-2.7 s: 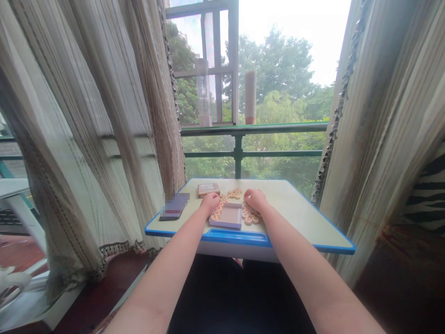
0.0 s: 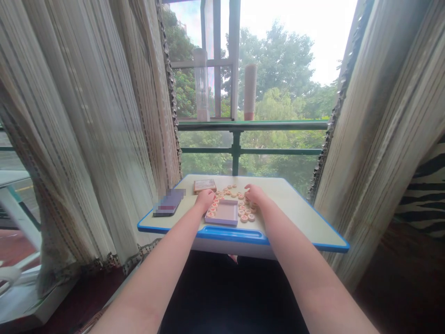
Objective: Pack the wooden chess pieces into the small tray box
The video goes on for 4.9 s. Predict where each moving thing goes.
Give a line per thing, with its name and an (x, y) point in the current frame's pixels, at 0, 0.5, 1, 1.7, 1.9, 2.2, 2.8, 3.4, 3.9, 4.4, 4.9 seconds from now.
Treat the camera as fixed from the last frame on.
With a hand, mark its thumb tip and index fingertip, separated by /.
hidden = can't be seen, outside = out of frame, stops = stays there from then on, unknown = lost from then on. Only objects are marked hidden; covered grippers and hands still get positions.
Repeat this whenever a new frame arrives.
round wooden chess piece with red character: hidden hidden (222, 198) (224, 207) (225, 204) (222, 204) stops
right hand: (246, 194)/(244, 189) (237, 186)/(234, 182) (224, 200)/(221, 198) (226, 209)/(223, 206) (223, 207)/(223, 204) (221, 207)/(223, 204) (224, 204)/(223, 203) (222, 205)/(226, 204) (223, 204)/(223, 202) stops

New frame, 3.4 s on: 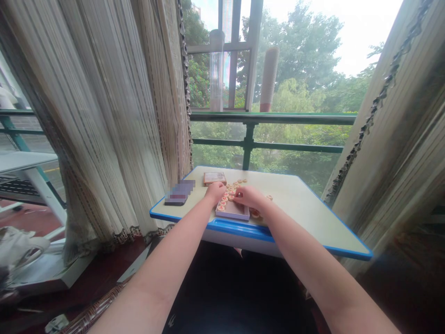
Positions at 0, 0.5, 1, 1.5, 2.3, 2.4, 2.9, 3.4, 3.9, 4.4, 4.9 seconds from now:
right hand: (233, 199)/(237, 199) (234, 199)/(234, 197) (235, 199)/(233, 197) (235, 199)/(233, 197) (237, 199)/(232, 196) (237, 199)/(232, 196) (237, 199)/(232, 197) (242, 190)/(239, 190) (239, 185)/(240, 186) (242, 187)/(241, 185) (239, 186)/(239, 182)

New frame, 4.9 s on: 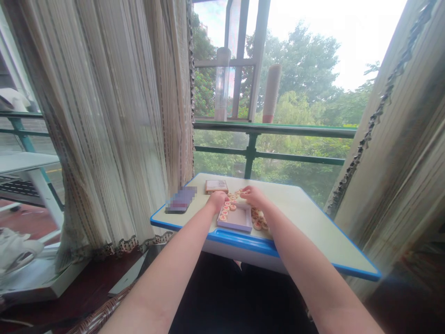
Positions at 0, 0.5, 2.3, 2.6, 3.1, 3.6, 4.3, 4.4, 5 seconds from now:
right hand: (240, 195)/(241, 191) (234, 201)/(232, 196) (234, 208)/(232, 202) (232, 208)/(233, 204) (232, 208)/(233, 201) (234, 197)/(236, 204) (241, 201)/(242, 201) (241, 201)/(241, 200) (237, 195)/(237, 194)

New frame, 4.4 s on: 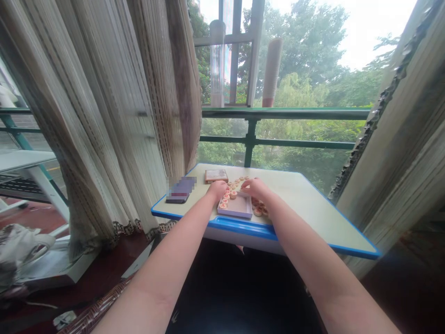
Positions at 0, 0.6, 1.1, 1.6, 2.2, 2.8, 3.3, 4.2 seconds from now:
left hand: (226, 187)/(228, 189) (225, 187)/(229, 190) (225, 187)/(229, 190) (225, 187)/(229, 190) (225, 187)/(229, 190) (225, 186)/(229, 190) (224, 185)/(228, 190) (224, 178)/(227, 188)
right hand: (242, 189)/(242, 189) (237, 184)/(237, 182) (239, 183)/(236, 181) (242, 182)/(237, 181) (247, 189)/(244, 190) (248, 182)/(242, 182) (240, 180)/(237, 181) (237, 166)/(237, 168)

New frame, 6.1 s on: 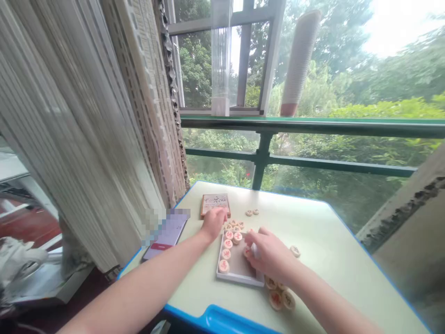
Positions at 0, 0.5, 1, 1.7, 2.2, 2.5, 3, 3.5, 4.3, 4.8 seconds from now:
round wooden chess piece with red character: (247, 251) (243, 258) (239, 253) (238, 252) (237, 252) (239, 258) stops
left hand: (225, 206)/(224, 219) (233, 213)/(229, 228) (236, 217)/(230, 232) (239, 221)/(231, 233) (239, 222)/(231, 234) (238, 222)/(231, 234) (241, 225)/(232, 236) (243, 227)/(233, 238) stops
right hand: (252, 256)/(245, 245) (249, 258)/(247, 265) (244, 268)/(242, 265) (245, 269)/(237, 257) (245, 268)/(238, 259) (268, 237)/(265, 240) (288, 260)/(298, 266) (261, 258)/(262, 256) (252, 267)/(258, 272) (241, 263)/(238, 259)

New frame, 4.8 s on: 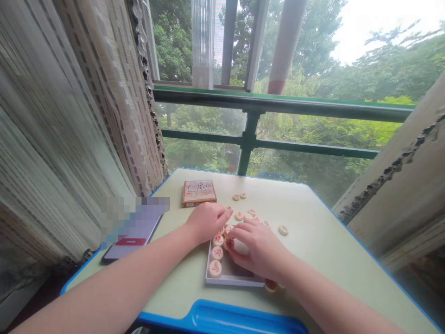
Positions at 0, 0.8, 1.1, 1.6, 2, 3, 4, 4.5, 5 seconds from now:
round wooden chess piece with red character: hidden (259, 223) (259, 223) (258, 244) (241, 258) (229, 258) stops
left hand: (232, 210)/(221, 224) (228, 207)/(215, 220) (229, 207)/(214, 220) stops
right hand: (232, 246)/(228, 242) (259, 219)/(258, 221) (259, 221)/(258, 221) (249, 239)/(247, 243) (244, 264)/(246, 267) (237, 259)/(244, 268) (232, 244)/(234, 252) (243, 220)/(236, 217) (256, 216)/(253, 221)

